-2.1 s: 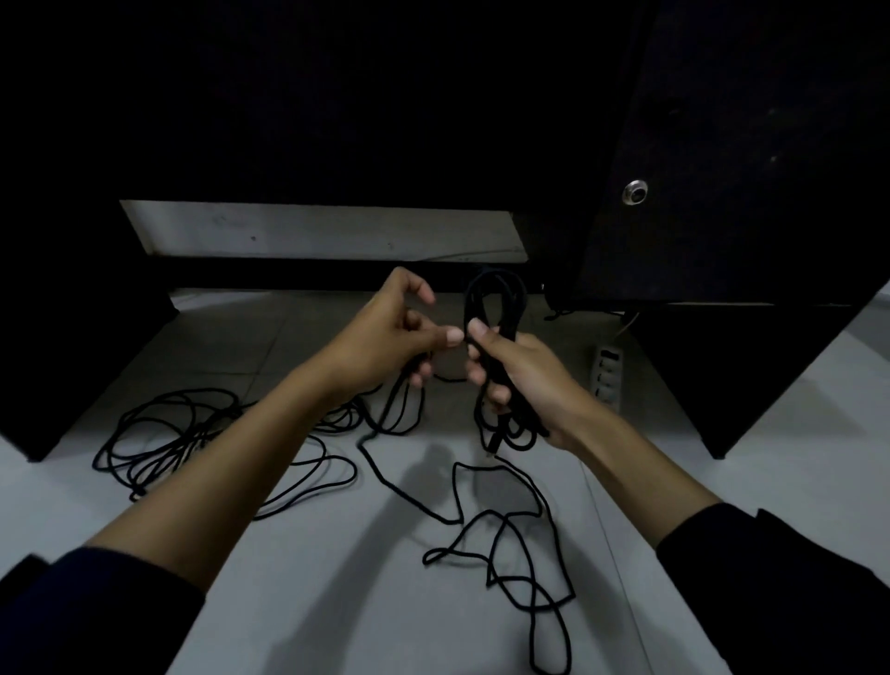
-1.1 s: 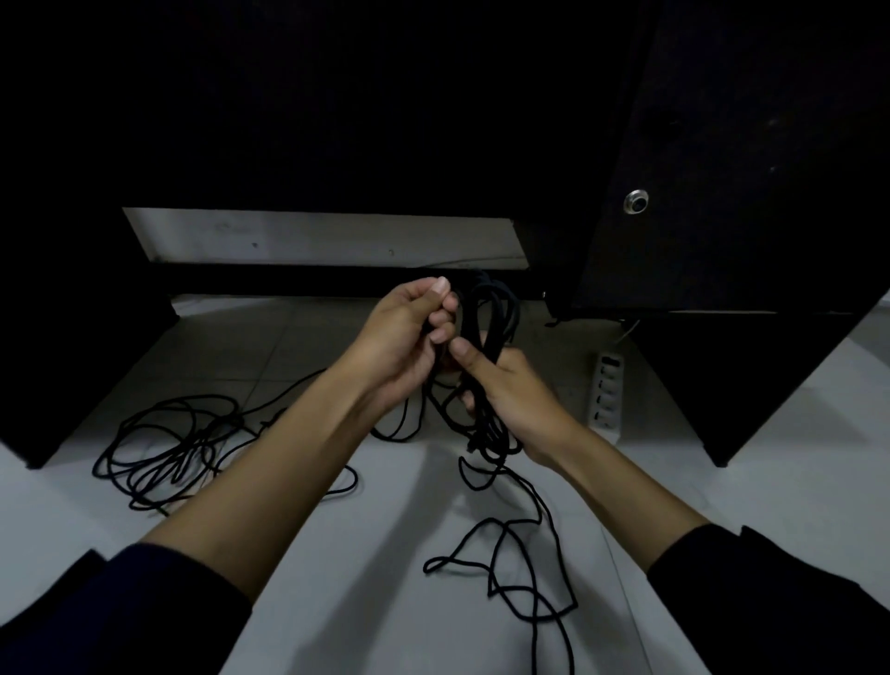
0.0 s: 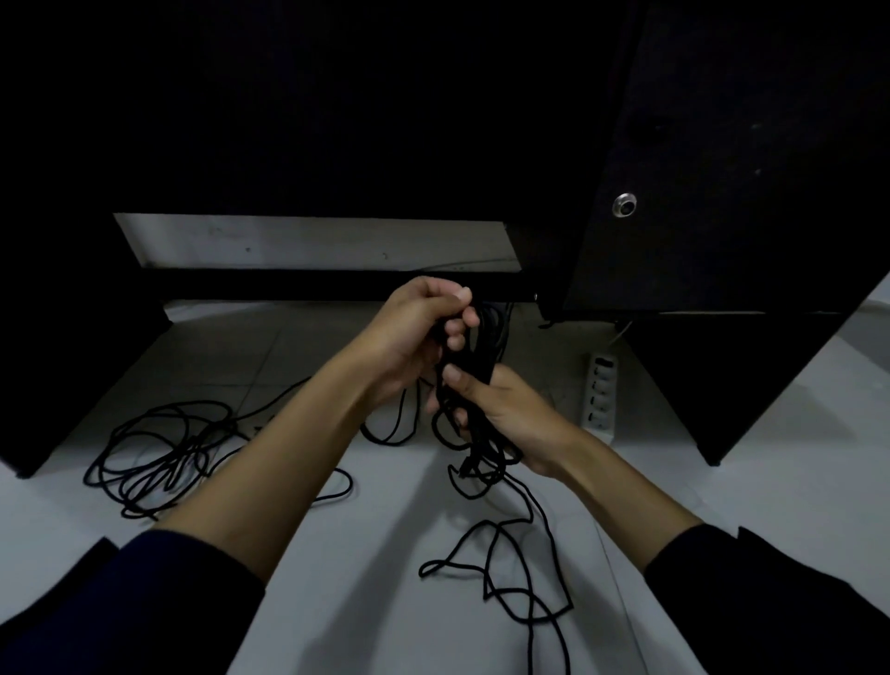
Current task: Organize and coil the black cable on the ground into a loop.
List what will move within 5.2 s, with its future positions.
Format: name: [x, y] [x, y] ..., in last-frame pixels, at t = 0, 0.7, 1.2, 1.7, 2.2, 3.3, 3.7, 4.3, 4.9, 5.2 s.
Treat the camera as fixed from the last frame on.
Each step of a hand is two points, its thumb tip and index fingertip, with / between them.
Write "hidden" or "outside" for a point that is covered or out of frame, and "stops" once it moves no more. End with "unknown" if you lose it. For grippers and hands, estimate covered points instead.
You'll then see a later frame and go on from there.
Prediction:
black cable: [476, 376] [533, 373] [536, 375] [542, 380] [542, 365] [512, 377] [500, 373] [494, 381] [519, 375] [521, 370]
left hand: [467, 294]/[466, 295] [483, 388]/[497, 422] [493, 415]/[488, 425] [497, 450]/[495, 435] [545, 438]/[521, 404] [458, 334]/[459, 318] [488, 284]/[461, 279] [490, 298]/[474, 295] [486, 397]/[480, 417] [500, 395]/[489, 415]
right hand: [447, 364]/[434, 406] [515, 327]/[496, 342] [527, 316]/[516, 338] [545, 318]/[535, 339] [509, 325]/[506, 359] [466, 361]/[476, 383] [451, 373]/[463, 381] [445, 385]/[465, 394] [488, 333]/[505, 371] [507, 324]/[494, 346]

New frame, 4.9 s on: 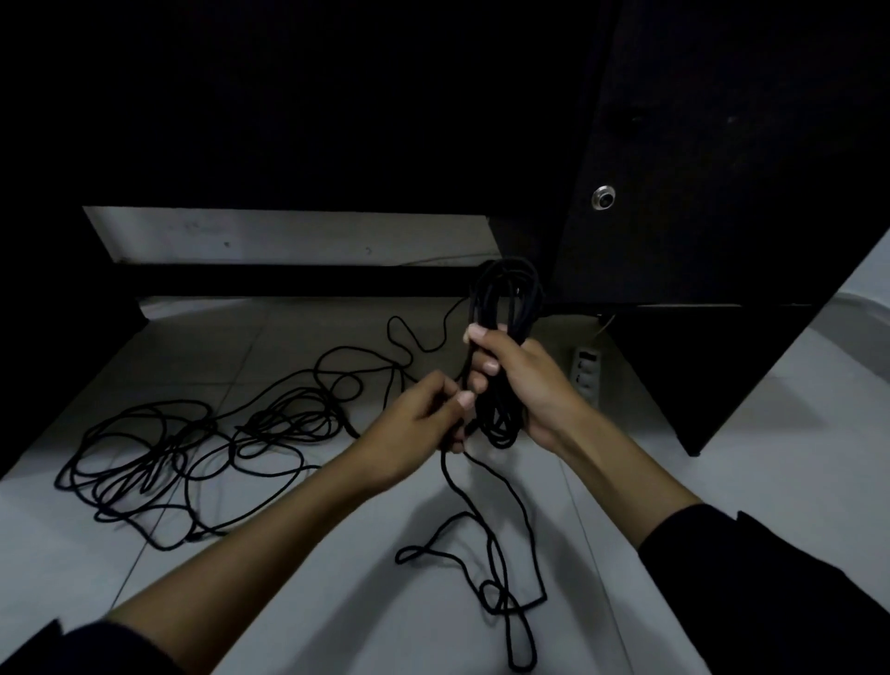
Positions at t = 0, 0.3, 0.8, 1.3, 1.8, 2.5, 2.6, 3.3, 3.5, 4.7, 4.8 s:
black cable: [499, 369] [500, 364] [507, 366] [532, 350] [491, 364] [493, 369] [496, 369] [488, 369] [481, 369] [448, 381] [445, 379]
left hand: [466, 391]/[461, 411] [479, 389]/[469, 409] [477, 467]/[472, 479] [448, 439]/[452, 456] [512, 402]/[464, 337] [455, 386]/[435, 360] [441, 381]/[428, 381] [443, 302]/[465, 317] [440, 295]/[446, 291] [481, 334]/[499, 350] [467, 328]/[491, 353]
right hand: [467, 326]/[484, 365] [487, 318]/[474, 339] [494, 308]/[498, 332] [506, 308]/[508, 331] [461, 342]/[452, 372] [454, 341]/[463, 371] [453, 344]/[465, 373] [450, 352]/[436, 355] [435, 371]/[448, 381] [413, 399]/[404, 401] [411, 405]/[404, 407]

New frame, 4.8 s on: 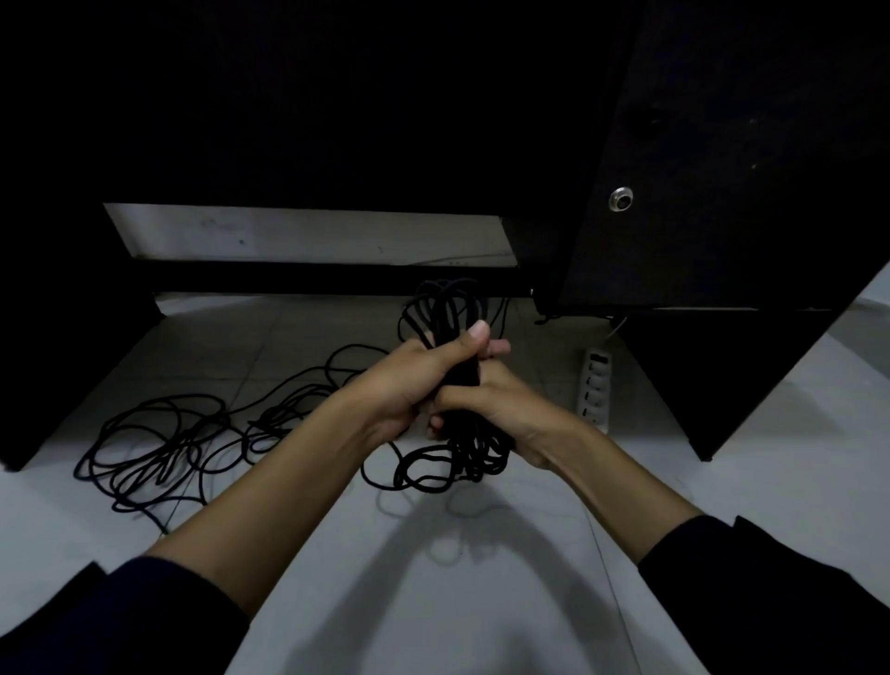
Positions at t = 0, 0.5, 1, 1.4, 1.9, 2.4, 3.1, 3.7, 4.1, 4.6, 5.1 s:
black cable: [460, 379] [451, 381] [452, 387] [420, 373] [392, 371] [422, 395] [417, 398] [435, 401] [431, 399] [409, 371] [375, 366]
left hand: [483, 328]/[506, 353] [484, 335]/[499, 359] [465, 317]/[477, 366] [415, 296]/[420, 333] [410, 292]/[409, 325] [459, 343]/[456, 380] [477, 362]/[441, 391] [477, 362]/[491, 387] [474, 358]/[473, 395] [441, 309]/[439, 340] [416, 316]/[412, 343]
right hand: [426, 403]/[420, 405] [429, 389]/[435, 397] [484, 346]/[413, 376] [457, 421]/[440, 420] [476, 471]/[500, 476] [464, 392]/[464, 391] [487, 375]/[501, 372] [470, 317]/[464, 320] [472, 311]/[490, 309] [459, 408]/[453, 473] [484, 413]/[469, 425]

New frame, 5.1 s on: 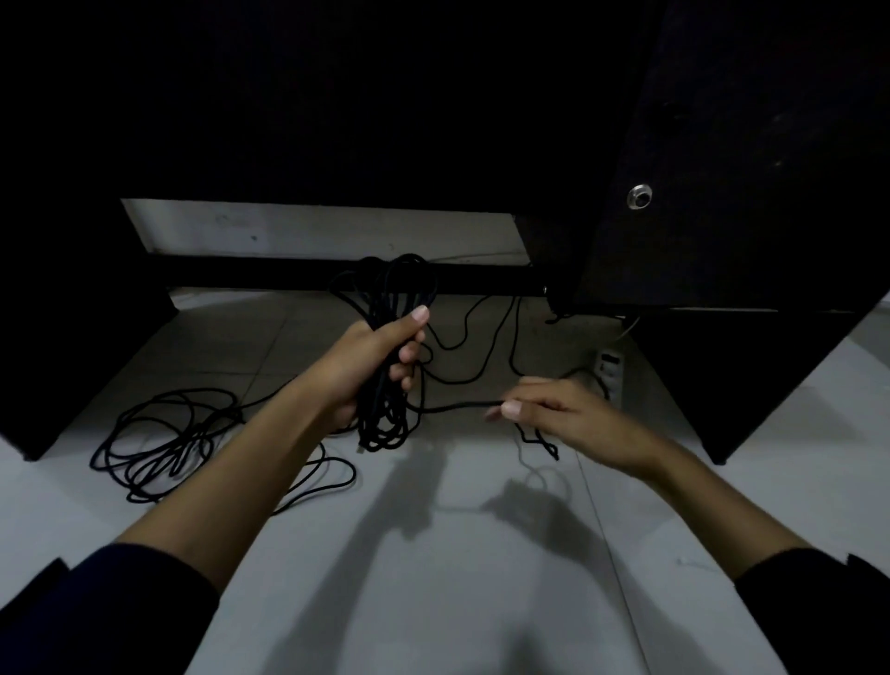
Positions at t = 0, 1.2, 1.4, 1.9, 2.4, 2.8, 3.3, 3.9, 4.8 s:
black cable: [388, 362] [433, 394] [422, 400] [422, 375] [445, 378] [442, 379] [408, 370] [403, 379] [433, 406]
left hand: [430, 312]/[426, 340] [490, 372]/[476, 399] [495, 390]/[482, 404] [464, 342]/[430, 381] [472, 340]/[504, 349] [483, 344]/[463, 375] [443, 314]/[425, 344] [445, 336]/[432, 364] [492, 393]/[464, 394]
right hand: [497, 412]/[481, 423] [451, 434]/[481, 349] [493, 393]/[512, 367] [537, 341]/[526, 344] [502, 300]/[502, 304] [493, 293]/[495, 300] [467, 424]/[471, 477] [494, 424]/[487, 424] [516, 381]/[514, 374]

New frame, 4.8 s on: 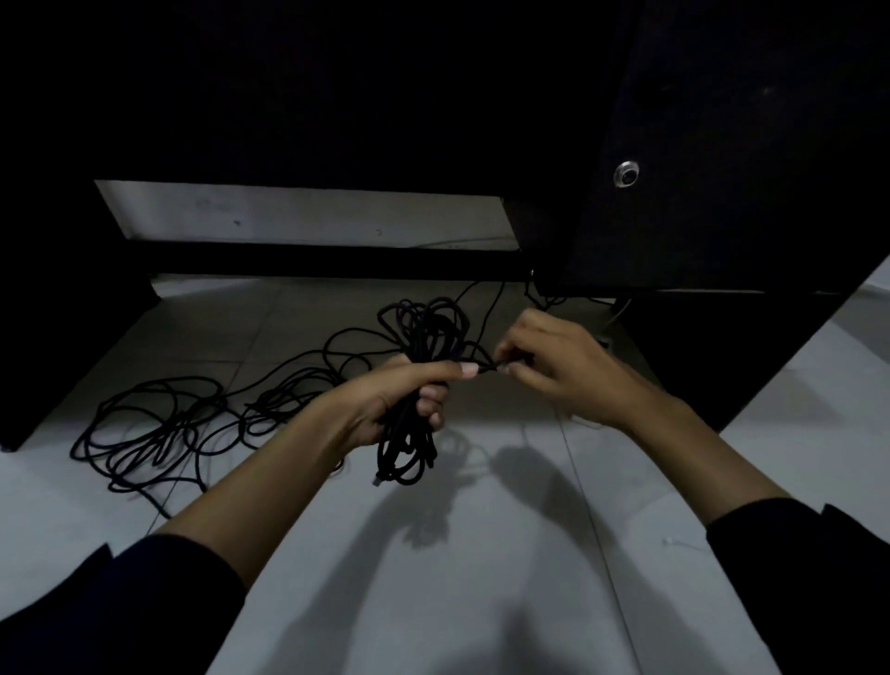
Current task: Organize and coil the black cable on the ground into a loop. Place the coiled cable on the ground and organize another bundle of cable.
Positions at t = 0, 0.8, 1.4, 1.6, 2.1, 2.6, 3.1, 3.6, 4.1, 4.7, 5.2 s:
black cable: [417, 390] [470, 388] [430, 359] [450, 365] [479, 379] [471, 392] [494, 397] [500, 399] [503, 404] [484, 413] [487, 404]
black cable: [289, 398] [289, 398] [289, 398] [289, 398] [289, 398] [289, 398] [289, 398] [289, 398] [289, 398] [289, 398] [313, 405]
left hand: [476, 377]/[448, 377] [479, 424]/[461, 412] [466, 348]/[467, 353] [478, 362]/[475, 359] [492, 418]/[483, 407] [491, 365]/[487, 378] [501, 395]/[474, 377] [496, 387]/[478, 388] [495, 392]/[478, 396] [447, 377]/[447, 369] [310, 411]/[300, 394]
right hand: [502, 364]/[499, 357] [461, 350]/[443, 347] [484, 363]/[473, 358] [487, 357]/[475, 354] [474, 349]/[466, 349] [497, 375]/[490, 379] [507, 384]/[504, 391] [503, 394]/[502, 396] [508, 398]/[509, 398] [471, 369]/[479, 362] [336, 401]/[334, 389]

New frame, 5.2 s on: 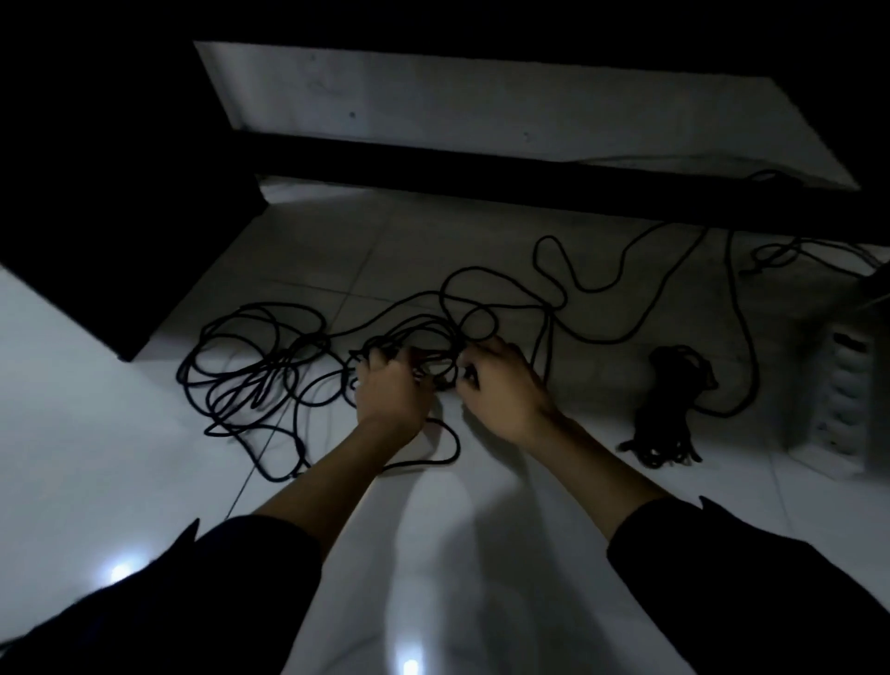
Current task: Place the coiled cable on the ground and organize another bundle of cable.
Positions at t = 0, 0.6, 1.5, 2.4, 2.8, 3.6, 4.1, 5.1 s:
black cable: [421, 359] [440, 389] [489, 417] [530, 437] [551, 458] [535, 467] [539, 465] [599, 500]
left hand: [423, 379]/[412, 353] [404, 420]/[406, 398] [408, 560]/[425, 527] [547, 442]/[548, 442] [614, 404]/[628, 428] [464, 543]/[480, 531] [533, 464]/[534, 475] [611, 312]/[634, 340]
right hand: [460, 377]/[456, 357] [492, 418]/[480, 405] [453, 587]/[471, 565] [624, 424]/[620, 430] [729, 389]/[716, 409] [644, 508]/[647, 527] [617, 536]/[613, 541] [790, 302]/[751, 313]

